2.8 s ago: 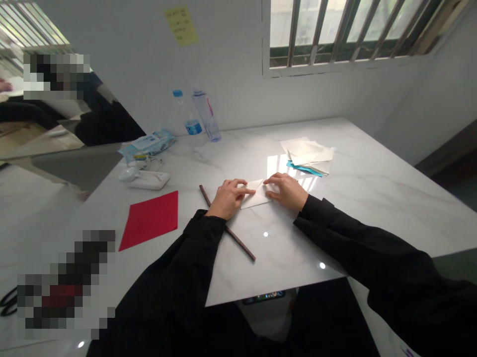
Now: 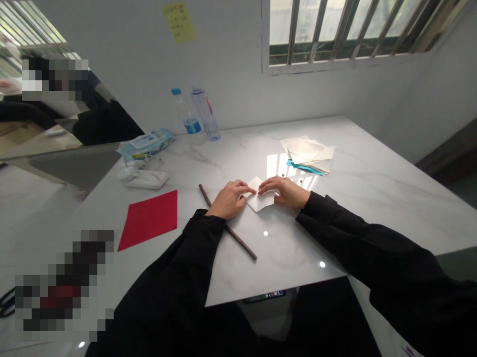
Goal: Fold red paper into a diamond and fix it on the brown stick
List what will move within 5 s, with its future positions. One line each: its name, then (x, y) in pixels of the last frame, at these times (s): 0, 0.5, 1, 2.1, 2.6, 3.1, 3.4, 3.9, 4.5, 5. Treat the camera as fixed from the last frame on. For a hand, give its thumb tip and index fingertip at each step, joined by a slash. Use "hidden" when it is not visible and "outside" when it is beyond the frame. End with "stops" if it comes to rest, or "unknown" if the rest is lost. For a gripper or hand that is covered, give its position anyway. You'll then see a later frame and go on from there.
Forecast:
cream folded paper: (259, 194) (258, 190) (258, 186) stops
left hand: (244, 198)/(256, 196) (253, 211)/(254, 198) (252, 199)/(253, 201) (253, 195)/(250, 198) (253, 195)/(249, 200) (252, 196)/(251, 200) (254, 194)/(250, 200) (253, 194)/(251, 196) (259, 190)/(256, 186) (258, 189)/(256, 185)
right hand: (273, 197)/(258, 198) (271, 196)/(266, 198) (269, 193)/(268, 196) (273, 190)/(275, 192) (271, 188)/(275, 191) (267, 188)/(262, 188) (266, 187)/(262, 187) (268, 188)/(260, 179) (268, 187)/(261, 178) (273, 190)/(266, 183)

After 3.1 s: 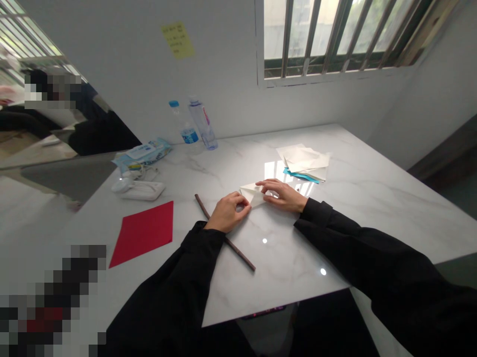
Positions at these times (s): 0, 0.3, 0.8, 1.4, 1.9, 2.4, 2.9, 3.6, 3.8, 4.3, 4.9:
left hand: (250, 206)/(249, 209) (252, 204)/(248, 209) (251, 204)/(249, 206) (257, 199)/(254, 195) (256, 198)/(254, 194) (255, 198)/(254, 194) (254, 199)/(254, 194) (253, 198)/(254, 194) (254, 198)/(254, 195) (254, 198)/(254, 195) (252, 201)/(254, 194)
right hand: (265, 198)/(259, 197) (263, 196)/(260, 197) (266, 197)/(258, 188) (266, 196)/(258, 187) (271, 199)/(264, 192) (271, 196)/(265, 192) (270, 195)/(263, 194) (269, 195)/(260, 197) (268, 199)/(258, 197) (266, 202)/(253, 196) (258, 198)/(254, 198)

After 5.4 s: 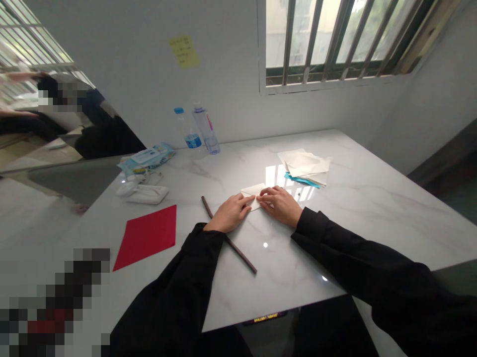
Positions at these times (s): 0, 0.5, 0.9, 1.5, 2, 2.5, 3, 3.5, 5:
left hand: (250, 206)/(256, 197) (252, 208)/(257, 197) (254, 205)/(255, 197) (252, 207)/(256, 197) (252, 207)/(255, 197) (251, 207)/(256, 199) (249, 208)/(255, 200) (254, 201)/(258, 189) (255, 208)/(248, 190)
right hand: (260, 202)/(256, 202) (259, 202)/(256, 202) (255, 204)/(257, 201) (261, 202)/(258, 200) (271, 198)/(258, 201) (272, 199)/(259, 201) (274, 200)/(259, 201) (272, 205)/(256, 205) (250, 207)/(242, 192)

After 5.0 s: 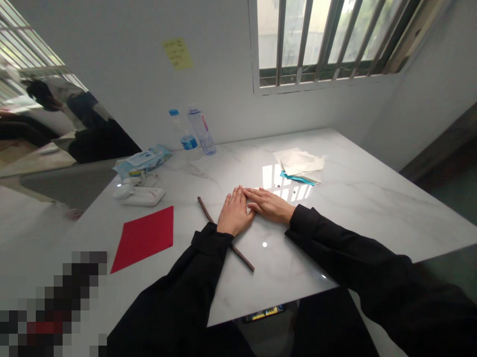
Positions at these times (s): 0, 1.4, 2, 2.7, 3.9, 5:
cream folded paper: hidden (253, 199) (252, 199) (252, 198) (307, 262) (243, 188)
left hand: (252, 207)/(245, 190) (256, 214)/(254, 186) (252, 209)/(253, 195) (249, 207)/(252, 195) (317, 319)/(311, 269) (242, 190)/(240, 186)
right hand: (247, 206)/(239, 192) (274, 185)/(273, 184) (267, 188)/(267, 190) (263, 200)/(261, 201) (278, 177)/(282, 179) (277, 174)/(274, 174)

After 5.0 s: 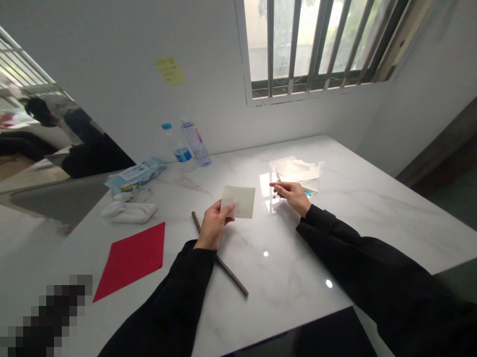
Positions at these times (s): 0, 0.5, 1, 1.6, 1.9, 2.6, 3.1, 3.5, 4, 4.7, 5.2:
cream folded paper: (238, 202) (247, 216) (250, 214) stops
left hand: (237, 204)/(235, 200) (250, 219)/(245, 219) (239, 214)/(249, 213) (246, 211)/(232, 190) (251, 213)/(249, 206) (247, 208)/(243, 204) (252, 211)/(250, 208) (252, 212)/(250, 211) (252, 213)/(250, 212) (253, 212)/(252, 208) (255, 212)/(253, 210)
right hand: (273, 186)/(270, 186) (266, 197)/(268, 199) (257, 214)/(258, 211) (255, 214)/(256, 211) (254, 215)/(255, 212) (256, 209)/(256, 208) (253, 214)/(255, 214) stops

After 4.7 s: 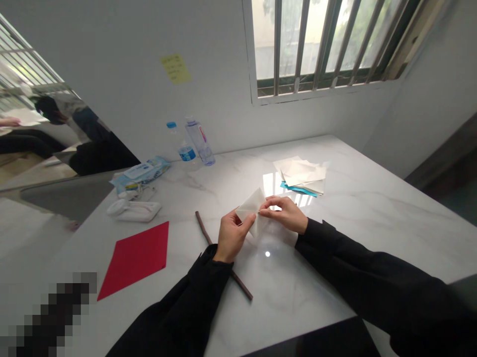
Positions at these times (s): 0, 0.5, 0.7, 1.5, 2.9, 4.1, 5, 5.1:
right hand: (259, 212)/(261, 213) (257, 211)/(261, 213) (258, 211)/(260, 213) (259, 211)/(265, 197) (258, 211)/(259, 208) (257, 210)/(258, 211) (258, 211)/(263, 201) (258, 211)/(264, 194)

